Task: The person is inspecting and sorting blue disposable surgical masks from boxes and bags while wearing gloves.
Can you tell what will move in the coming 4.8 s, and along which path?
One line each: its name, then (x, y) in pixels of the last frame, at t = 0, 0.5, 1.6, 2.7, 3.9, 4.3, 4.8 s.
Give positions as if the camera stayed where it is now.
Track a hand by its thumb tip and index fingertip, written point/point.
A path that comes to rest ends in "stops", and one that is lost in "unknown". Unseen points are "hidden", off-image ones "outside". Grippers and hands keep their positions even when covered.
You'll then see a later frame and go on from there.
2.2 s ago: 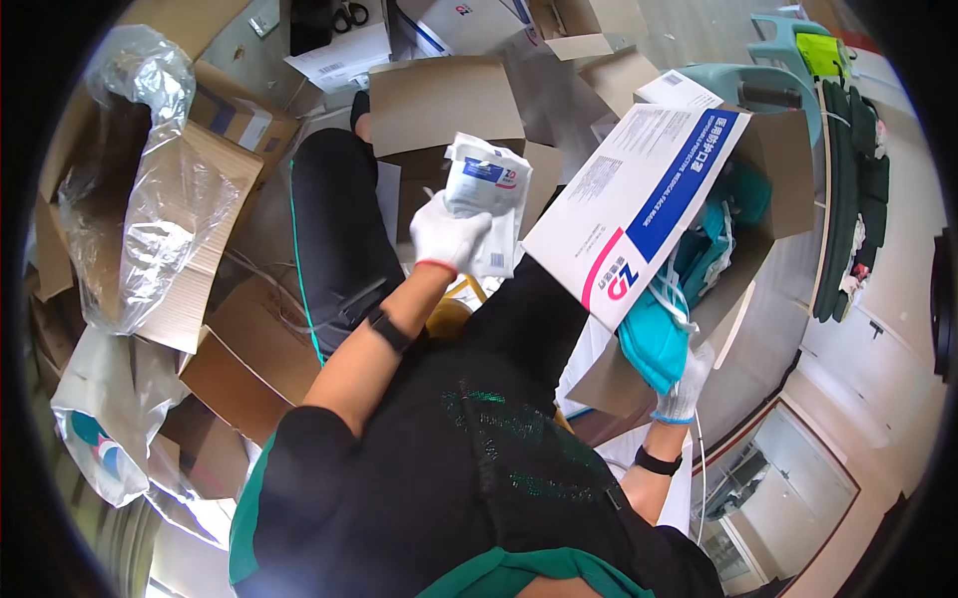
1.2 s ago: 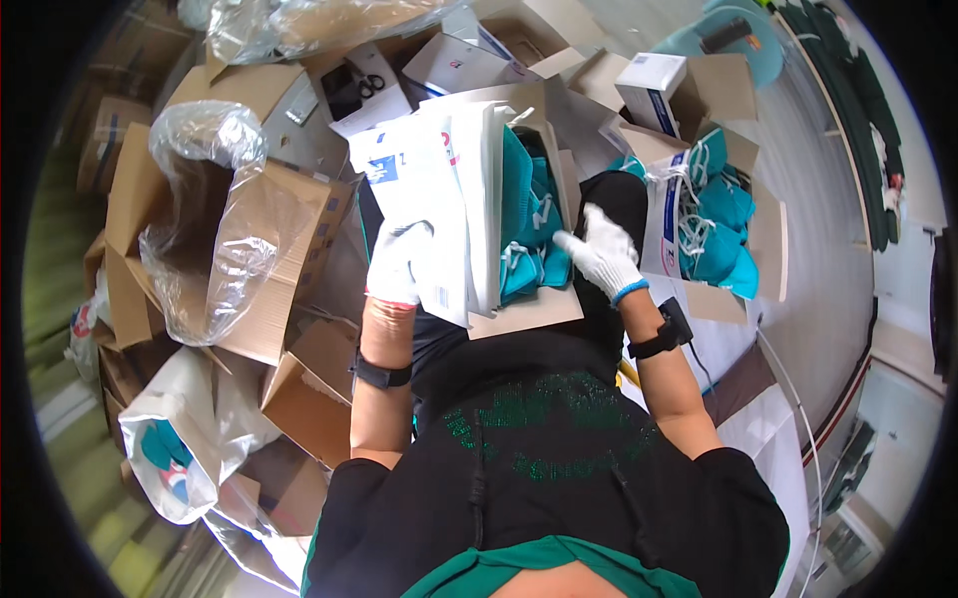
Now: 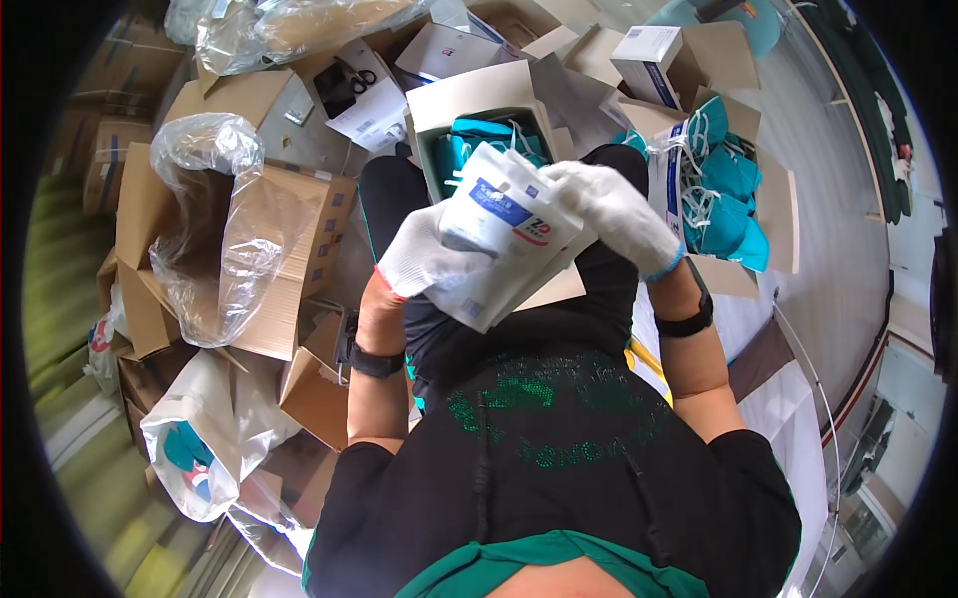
stack of white mask packets: (501, 236) (511, 245) (495, 217) (509, 245) (513, 244) (528, 277) (500, 245)
left hand: (487, 265)/(489, 220) (492, 231)/(485, 216) (577, 305)/(561, 308) (513, 200)/(495, 199) (527, 197)/(524, 184) (547, 231)/(550, 229) (453, 177)/(462, 194)
right hand: (553, 185)/(534, 185) (531, 204)/(542, 193) (537, 151)/(541, 168) (520, 178)/(521, 170) (561, 187)/(560, 179) (565, 161)/(560, 165) (618, 154)/(606, 157)

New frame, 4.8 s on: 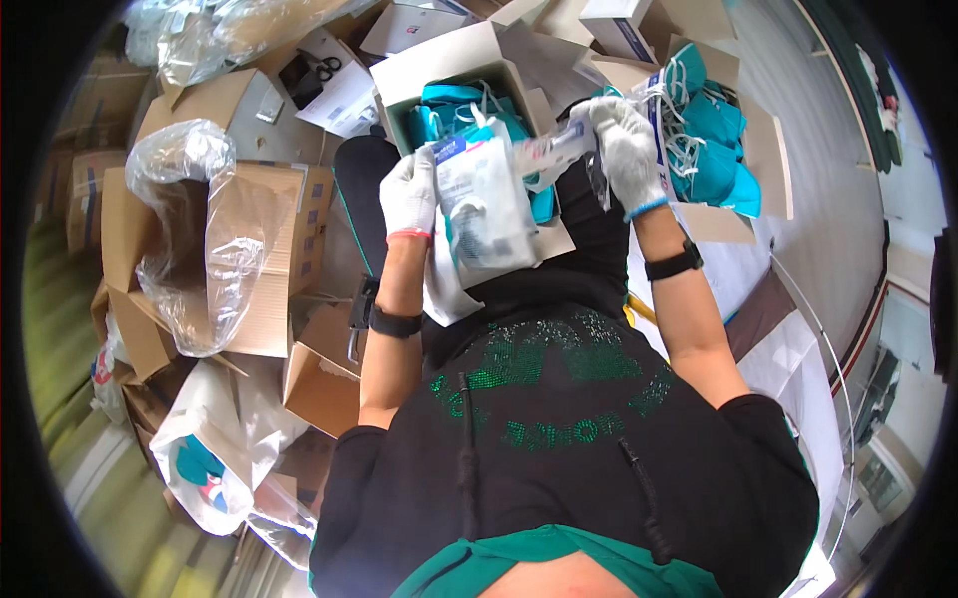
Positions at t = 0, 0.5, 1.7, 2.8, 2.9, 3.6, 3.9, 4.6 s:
stack of white mask packets: (482, 209) (463, 236) (453, 189) (463, 116) (462, 116) (455, 129) (455, 128) (356, 64)
left hand: (425, 146)/(437, 163) (410, 229)/(411, 234) (439, 240)/(432, 193) (459, 162)/(406, 99) (460, 163)/(408, 99) (452, 154)/(425, 108) (416, 137)/(415, 124) (297, 100)/(305, 78)
right hand: (594, 105)/(581, 110) (569, 157)/(568, 139) (514, 232)/(485, 189) (534, 97)/(530, 94) (536, 93)/(533, 91) (513, 129)/(505, 116) (542, 101)/(535, 92) (522, 133)/(537, 68)

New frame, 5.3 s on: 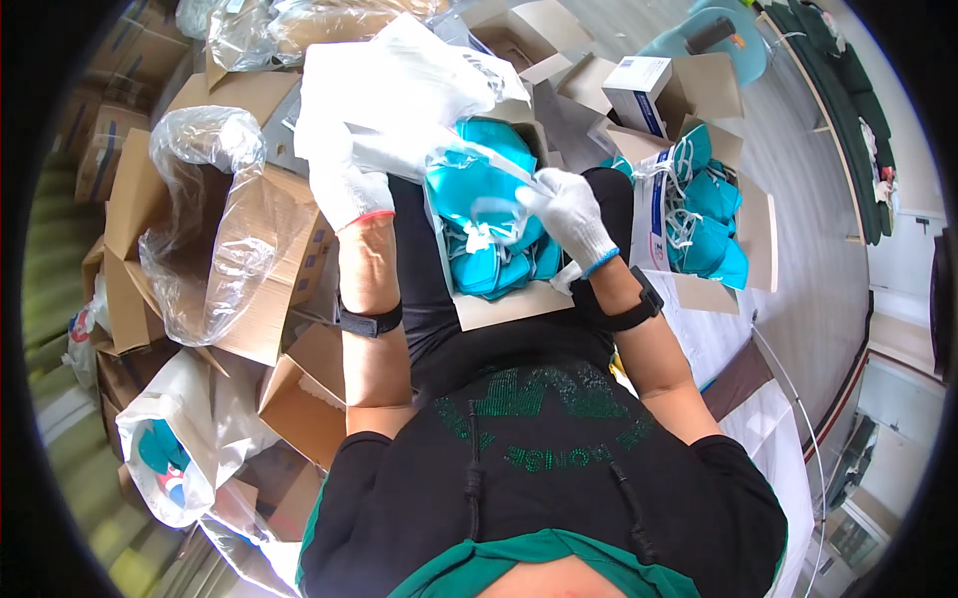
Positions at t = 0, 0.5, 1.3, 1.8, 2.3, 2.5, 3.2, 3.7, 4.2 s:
stack of white mask packets: (397, 97) (361, 104) (423, 116) (501, 115) (517, 170) (512, 162) (475, 148) (476, 129) (445, 40)
left hand: (329, 123)/(322, 108) (300, 127)/(281, 111) (358, 137)/(342, 113) (452, 146)/(457, 113) (502, 245)/(524, 228) (492, 237)/(518, 215) (455, 191)/(473, 170) (475, 160)/(452, 136) (403, 149)/(389, 139)
right hand: (522, 197)/(532, 194) (606, 253)/(592, 232) (539, 215)/(536, 225) (571, 168)/(544, 181) (587, 179)/(553, 160) (544, 190)/(533, 175) (561, 178)/(552, 176) (514, 200)/(504, 176) (483, 56)/(480, 59)

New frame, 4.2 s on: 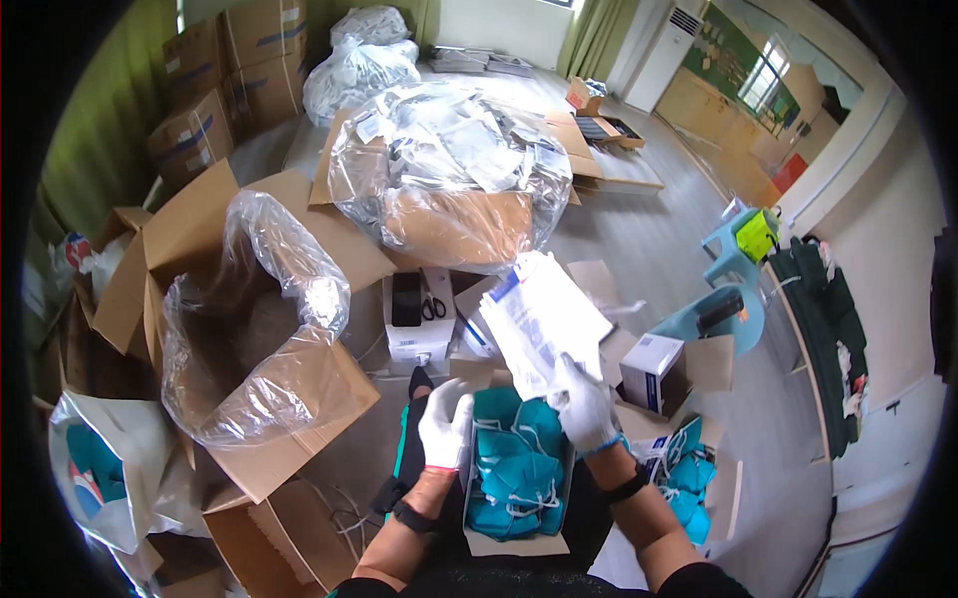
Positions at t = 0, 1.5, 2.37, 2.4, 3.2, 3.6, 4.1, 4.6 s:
open white carton of teal masks: (518, 463) (535, 474) (512, 467) (511, 466) (430, 445) (419, 438) (391, 451) (426, 445)
left hand: (470, 402)/(458, 384) (512, 415)/(515, 405) (457, 464)/(446, 463) (455, 462)/(444, 464) (381, 463)/(372, 454) (373, 441)/(359, 419) (358, 478)/(347, 465) (373, 474)/(369, 466)
right hand: (567, 355)/(562, 354) (544, 514)/(556, 509) (544, 506)/(545, 502) (545, 506)/(545, 502) (604, 426)/(602, 424) (587, 423)/(584, 421) (589, 439)/(588, 442) (596, 381)/(599, 384)

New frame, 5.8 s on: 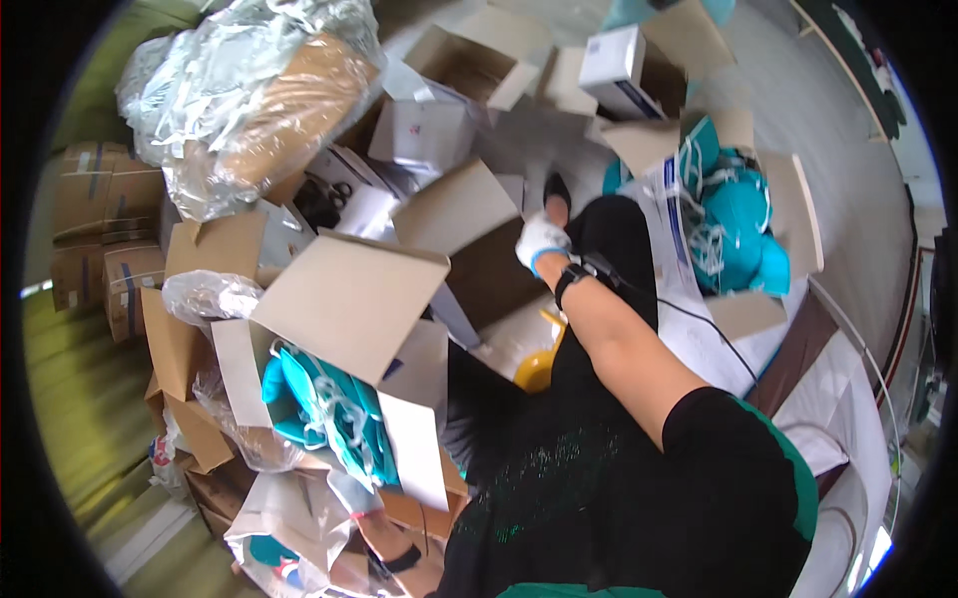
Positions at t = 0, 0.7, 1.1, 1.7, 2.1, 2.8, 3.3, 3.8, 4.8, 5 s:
open white carton of teal masks: (344, 374) (354, 385) (357, 380) (350, 375) (361, 367) (359, 392) (443, 332) (455, 232) (455, 205) (455, 205)
empty white carton: (482, 251) (487, 78) (567, 54) stops
left hand: (354, 452)/(355, 444) (346, 441)/(341, 427) (353, 444)/(347, 432) (353, 439)/(351, 430) (368, 439)/(360, 429) (373, 450)/(366, 443) (422, 411)/(406, 382) (415, 285)/(403, 260) (516, 336)/(511, 330) (513, 335)/(509, 328)
right hand: (522, 244)/(540, 228) (553, 85)/(556, 96) (510, 254)/(515, 265) (506, 327)/(514, 319) (511, 332)/(514, 326) (490, 333)/(491, 334) (570, 355)/(533, 348) (535, 271)/(537, 229) (520, 310)/(519, 299) (519, 306)/(517, 295)

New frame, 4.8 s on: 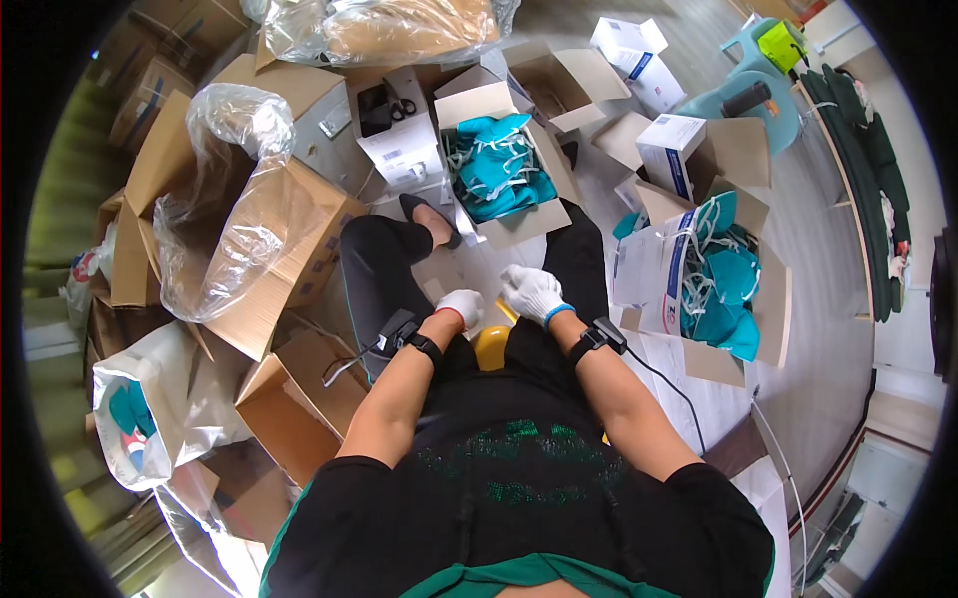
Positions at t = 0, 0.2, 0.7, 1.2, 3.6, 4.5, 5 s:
teal mask with white straps: hidden hidden hidden hidden (511, 143) (495, 200) (470, 249)
left hand: (482, 315)/(479, 310) (480, 314)/(477, 308) (309, 182)/(302, 159) (554, 430)/(604, 419) (470, 145)/(472, 138) (498, 209)/(485, 195) (478, 252)/(464, 243)
right hand: (504, 285)/(505, 278) (506, 280)/(507, 272) (781, 253)/(796, 197) (781, 406)/(802, 378) (556, 143)/(547, 144) (545, 213)/(545, 223) (537, 179)/(531, 176)

